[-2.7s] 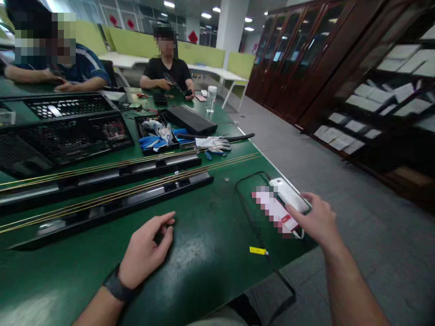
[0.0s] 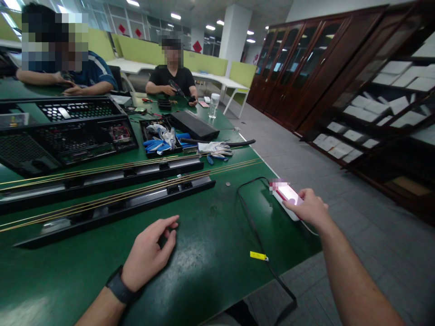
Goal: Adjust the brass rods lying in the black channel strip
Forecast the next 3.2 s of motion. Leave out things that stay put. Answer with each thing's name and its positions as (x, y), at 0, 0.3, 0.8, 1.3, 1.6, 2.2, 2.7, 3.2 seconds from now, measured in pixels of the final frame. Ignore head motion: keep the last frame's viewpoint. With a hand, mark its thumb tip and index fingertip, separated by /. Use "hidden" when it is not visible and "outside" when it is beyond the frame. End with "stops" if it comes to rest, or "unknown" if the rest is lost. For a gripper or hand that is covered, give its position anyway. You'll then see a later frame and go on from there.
red-cased smartphone: (288, 195) (289, 194) (273, 204) (270, 207) (272, 208) stops
white power bank: (288, 207) (288, 207) (288, 207) (288, 207) (288, 207) (282, 198) (291, 204) (291, 204)
right hand: (284, 200)/(299, 197) (284, 199)/(299, 197) (270, 211)/(284, 209) (267, 211)/(281, 212) (268, 210)/(284, 210) (265, 207)/(288, 192) (284, 225)/(290, 224) (214, 300)/(202, 276)

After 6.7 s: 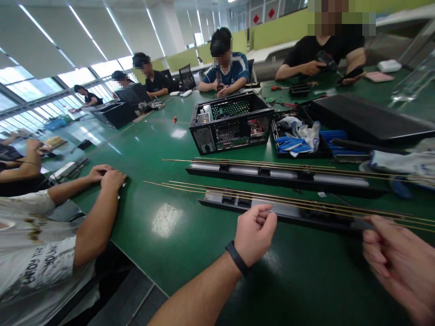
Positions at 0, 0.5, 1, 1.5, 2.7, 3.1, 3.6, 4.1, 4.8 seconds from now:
long thin brass rod: hidden (275, 205) (275, 206) (274, 205) (267, 207) (266, 208) (265, 207) (264, 204) (264, 211)
left hand: (276, 214)/(273, 208) (276, 214)/(270, 208) (276, 216)/(270, 208) (277, 216)/(271, 208) (278, 216)/(272, 207) (278, 217)/(273, 209) (277, 217)/(273, 209) (268, 216)/(268, 212) (271, 221)/(270, 222)

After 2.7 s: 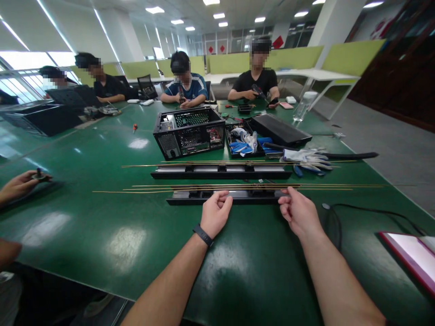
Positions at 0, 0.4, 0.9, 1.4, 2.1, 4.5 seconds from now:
left hand: (233, 197)/(230, 193) (233, 198)/(231, 195) (233, 198)/(230, 194) (227, 200)/(228, 198) (230, 203)/(230, 205) (230, 204)/(230, 203)
right hand: (287, 185)/(285, 191) (288, 185)/(285, 190) (287, 185)/(286, 191) (291, 185)/(285, 197) (301, 189)/(295, 197) (297, 189)/(297, 195)

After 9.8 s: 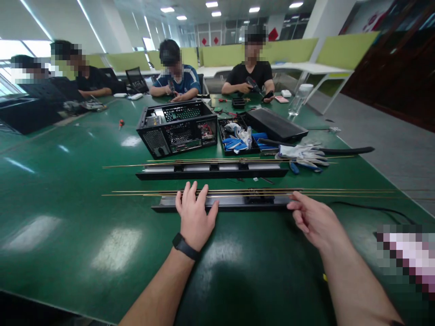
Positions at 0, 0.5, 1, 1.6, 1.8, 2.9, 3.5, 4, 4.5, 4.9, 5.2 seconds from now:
long thin brass rod: (245, 196) (248, 195) (246, 196) (233, 196) (231, 196) (219, 196) (217, 196) (210, 196) (199, 197) (199, 197) (189, 198)
left hand: (214, 200)/(208, 187) (211, 198)/(214, 195) (211, 198)/(214, 196) (205, 198)/(208, 197) (210, 198)/(213, 196) (201, 197)/(203, 197) (207, 197)/(209, 197) (205, 198)/(208, 197) (207, 198)/(209, 197) (202, 198)/(204, 197) (199, 197)/(200, 198)
right hand: (296, 191)/(297, 197) (294, 191)/(294, 197) (289, 190)/(292, 198) (276, 202)/(268, 186) (276, 203)/(267, 184) (277, 199)/(272, 185) (276, 199)/(273, 185) (275, 199)/(273, 182) (275, 200)/(276, 180) (277, 199)/(273, 185) (279, 200)/(273, 184)

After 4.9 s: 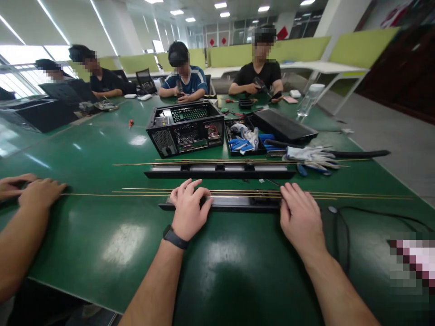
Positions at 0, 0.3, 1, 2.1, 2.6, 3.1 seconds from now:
long thin brass rod: (204, 197) (194, 196) (188, 195) stops
right hand: (283, 201)/(279, 187) (285, 202)/(279, 186) (285, 202)/(279, 187) (284, 202)/(278, 188) (293, 203)/(286, 187) (287, 193)/(283, 203)

